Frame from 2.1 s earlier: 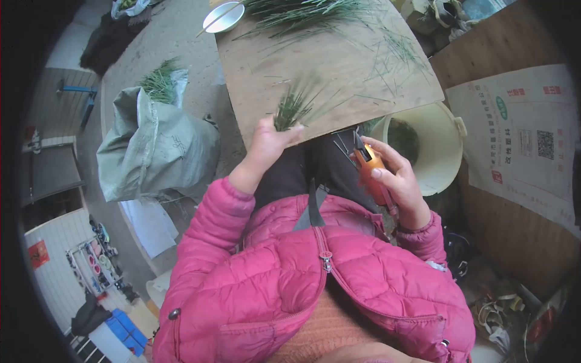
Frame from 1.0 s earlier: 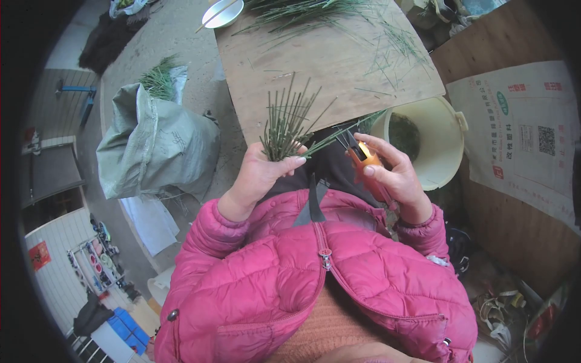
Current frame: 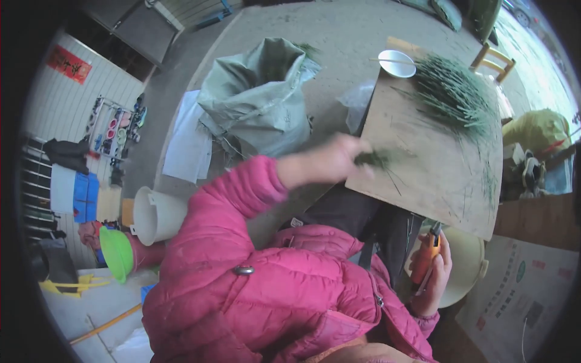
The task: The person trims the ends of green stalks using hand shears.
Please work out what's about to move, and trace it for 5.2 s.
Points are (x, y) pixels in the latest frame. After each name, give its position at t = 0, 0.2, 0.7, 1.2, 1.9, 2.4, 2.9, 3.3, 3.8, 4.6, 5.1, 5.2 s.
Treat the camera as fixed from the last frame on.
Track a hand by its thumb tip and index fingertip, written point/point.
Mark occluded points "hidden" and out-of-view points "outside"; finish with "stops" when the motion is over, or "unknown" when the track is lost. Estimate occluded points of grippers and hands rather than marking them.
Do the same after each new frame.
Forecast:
orange hand shears: (427, 256) (425, 257) (422, 249) (445, 252) (469, 175) (462, 208) (450, 225) stops
thick bunch of trimmed green stalks: (372, 160) (284, 44) hidden hidden hidden hidden hidden hidden hidden hidden hidden hidden
large pile of green stalks: (452, 95) (452, 95) (452, 95) (452, 95) (459, 113) (459, 149) (453, 149) stops
thin wooden stick: (396, 62) (396, 62) (396, 62) (396, 62) (396, 62) (396, 62) (396, 86) (395, 97) (378, 56) (399, 30) (410, 67) (411, 74)
small white bowl: (397, 64) (397, 64) (397, 64) (397, 64) (397, 64) (397, 64) (397, 64) (397, 64) (398, 63) (400, 48) (394, 46) (394, 46)
left hand: (372, 179)/(375, 164) (291, 66)/(273, 48) (352, 59)/(346, 36) (486, 89)/(476, 63) (477, 108)/(467, 95) (475, 154)/(470, 139) (431, 97)/(435, 93) (381, 92)/(382, 94) (381, 60)/(375, 55) (391, 32)/(389, 36) (449, 56)/(439, 44) (461, 63)/(451, 50)
right hand: (441, 253)/(435, 231) (439, 250)/(434, 231) (426, 243)/(424, 227) (455, 245)/(449, 230) (485, 166)/(470, 155) (480, 195)/(466, 188) (468, 209)/(456, 204) (466, 208)/(456, 203) (470, 208)/(458, 203) (466, 210)/(456, 205) stops

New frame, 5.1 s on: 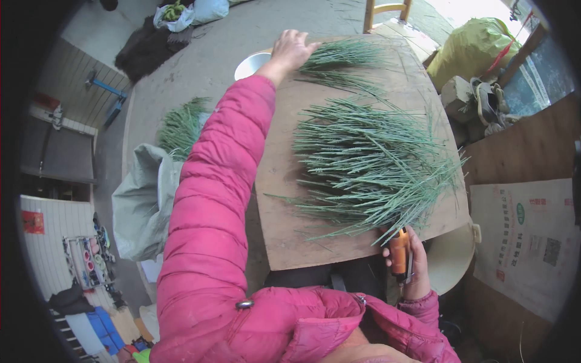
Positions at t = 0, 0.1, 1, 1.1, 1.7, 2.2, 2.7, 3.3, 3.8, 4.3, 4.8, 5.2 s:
orange hand shears: (399, 252) (399, 251) (391, 258) (383, 260) (359, 299) (352, 305) (347, 324) (352, 339) (348, 342) (351, 342) (367, 329) (364, 329)
large pile of green stalks: (370, 163) (370, 163) (366, 192) (356, 190) (339, 214) stops
small pile of green stalks: (343, 57) (346, 56) (378, 154) (373, 151) hidden hidden hidden hidden hidden hidden hidden hidden
small bunch of green stalks: hidden hidden hidden hidden hidden (267, 242) (301, 306) (325, 315) (323, 318) (321, 319) (319, 325) (284, 250)
left hand: (318, 42)/(301, 34) (338, 41)/(321, 30) (369, 159)/(351, 137) (358, 162)/(343, 139) (246, 255)/(245, 250) (253, 248)/(255, 240) (284, 315)/(289, 307) (310, 322)/(314, 317) (310, 323)/(317, 319) (307, 321)/(312, 320) (307, 325)/(311, 325) (290, 250)/(294, 254)
right hand: (413, 233)/(399, 226) (414, 232)/(399, 228) (401, 237)/(388, 230) (393, 240)/(382, 233) (362, 291)/(355, 271) (354, 300)/(350, 280) (339, 329)/(343, 298) (346, 346)/(349, 315) (342, 352)/(345, 317) (345, 353)/(347, 319) (361, 334)/(365, 308) (363, 334)/(363, 303)

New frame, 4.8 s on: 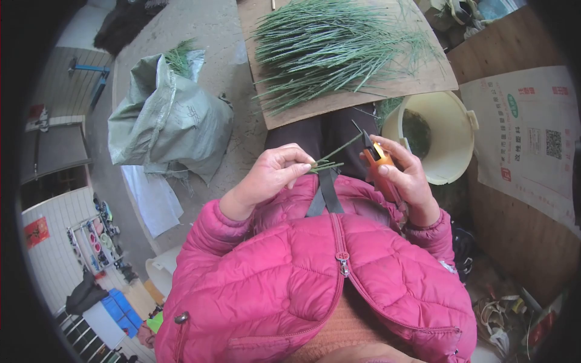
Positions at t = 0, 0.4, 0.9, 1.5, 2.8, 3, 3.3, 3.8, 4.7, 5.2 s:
orange hand shears: (379, 165) (376, 163) (362, 167) (358, 174) (381, 166) (378, 160) (372, 168) (354, 172) (362, 173) (362, 174)
small bunch of green stalks: (323, 163) (277, 91) (282, 89) (289, 147) (307, 161) (282, 136) (290, 99) (261, 147) (289, 146) (290, 146)
left hand: (309, 164)/(314, 165) (283, 94)/(286, 91) (281, 92)/(282, 87) (292, 158)/(297, 152) (301, 168)/(306, 166) (291, 142)/(284, 138) (282, 94)/(290, 94) (278, 162)/(284, 151) (308, 157)/(313, 154) (307, 158)/(314, 157)
right hand: (375, 168)/(371, 139) (377, 161)/(368, 136) (359, 167)/(354, 142) (356, 184)/(347, 147) (377, 167)/(373, 139) (380, 160)/(370, 135) (369, 166)/(365, 139) (353, 182)/(345, 148) (361, 182)/(353, 145) (361, 184)/(350, 146)

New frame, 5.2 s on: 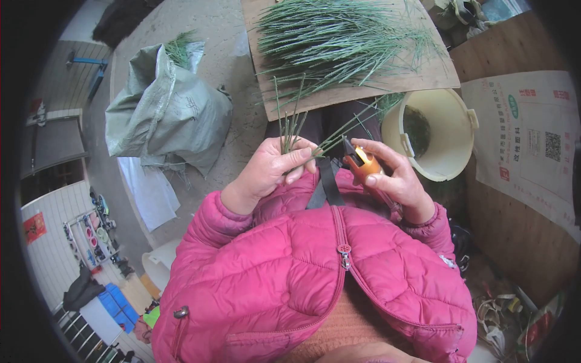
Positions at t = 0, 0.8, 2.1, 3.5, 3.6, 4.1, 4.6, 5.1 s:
orange hand shears: (365, 169) (385, 153) (360, 169) (377, 158) (377, 158) (362, 163) (367, 166) (373, 162)
small bunch of green stalks: (292, 139) (295, 142) (293, 139) (309, 109) (309, 110) (276, 143) (291, 143) (288, 148)
left hand: (310, 151)/(317, 150) (314, 159)/(306, 148) (309, 151)/(317, 145) (289, 94)/(297, 100) (288, 93)/(295, 101) (294, 159)/(298, 146) (311, 158)/(317, 148) (308, 164)/(315, 156)
right hand: (364, 178)/(354, 140) (387, 149)/(378, 124) (358, 180)/(348, 142) (380, 157)/(369, 130) (381, 156)/(371, 129) (363, 169)/(351, 140) (364, 170)/(358, 139) (370, 171)/(365, 135)

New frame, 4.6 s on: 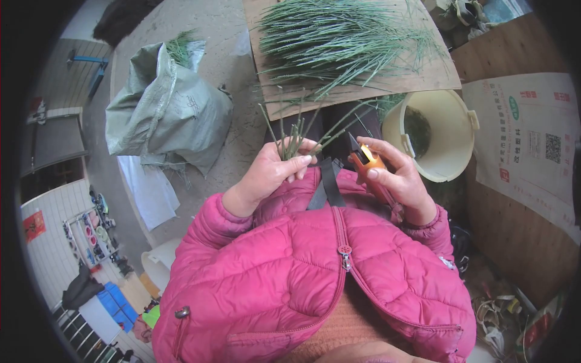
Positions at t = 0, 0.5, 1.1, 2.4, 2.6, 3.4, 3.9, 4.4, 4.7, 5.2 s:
orange hand shears: (369, 166) (375, 162) (386, 157) (372, 172) (370, 171) (371, 169) (374, 167) (386, 162) (384, 162) (387, 156)
small bunch of green stalks: (292, 142) (289, 147) (306, 124) (290, 139) (295, 139) (294, 142) (293, 145) (278, 142) (279, 143) (298, 129)
left hand: (313, 158)/(319, 148) (309, 164)/(317, 155) (289, 125)/(294, 118) (313, 155)/(312, 150) (319, 155)/(317, 151) (318, 160)/(316, 154) (316, 161)/(313, 155) (298, 157)/(298, 153) (299, 160)/(298, 156) (291, 141)/(293, 127)
right hand: (366, 171)/(359, 139) (371, 171)/(366, 136) (387, 159)/(379, 129) (373, 181)/(361, 144) (370, 180)/(360, 145) (367, 177)/(359, 145) (370, 175)/(363, 142) (383, 169)/(377, 135) (380, 164)/(375, 135) (387, 156)/(380, 129)

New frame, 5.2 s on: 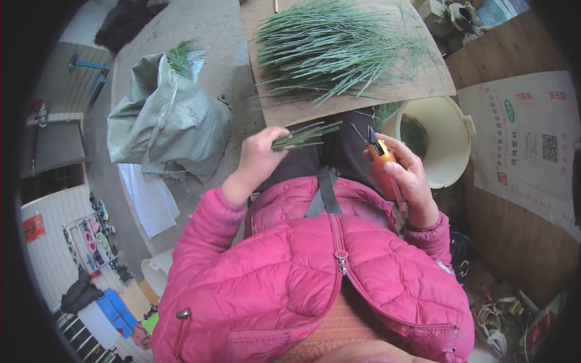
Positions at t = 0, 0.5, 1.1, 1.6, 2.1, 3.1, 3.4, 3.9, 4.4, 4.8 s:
orange hand shears: (382, 163) (380, 163) (369, 167) (379, 168) (373, 171) (374, 174) (385, 168) (395, 158) (381, 167) (363, 173)
small bunch of green stalks: (296, 139) (309, 120) (302, 144) (336, 144) (244, 153) (297, 146) (295, 150) (330, 125) (269, 129) (277, 149)
left hand: (289, 150)/(291, 137) (285, 121)/(295, 117) (300, 150)/(291, 152) (316, 149)/(322, 148) (265, 157)/(263, 149) (321, 163)/(322, 159) (317, 169)/(317, 165) (311, 123)/(315, 121) (284, 138)/(276, 129) (299, 164)/(300, 156)
right hand: (381, 163)/(375, 137) (382, 161)/(373, 138) (370, 165)/(359, 141) (384, 164)/(373, 139) (376, 172)/(363, 145) (372, 183)/(365, 147) (382, 176)/(378, 138) (402, 153)/(390, 128) (381, 166)/(374, 137) (360, 179)/(351, 146)

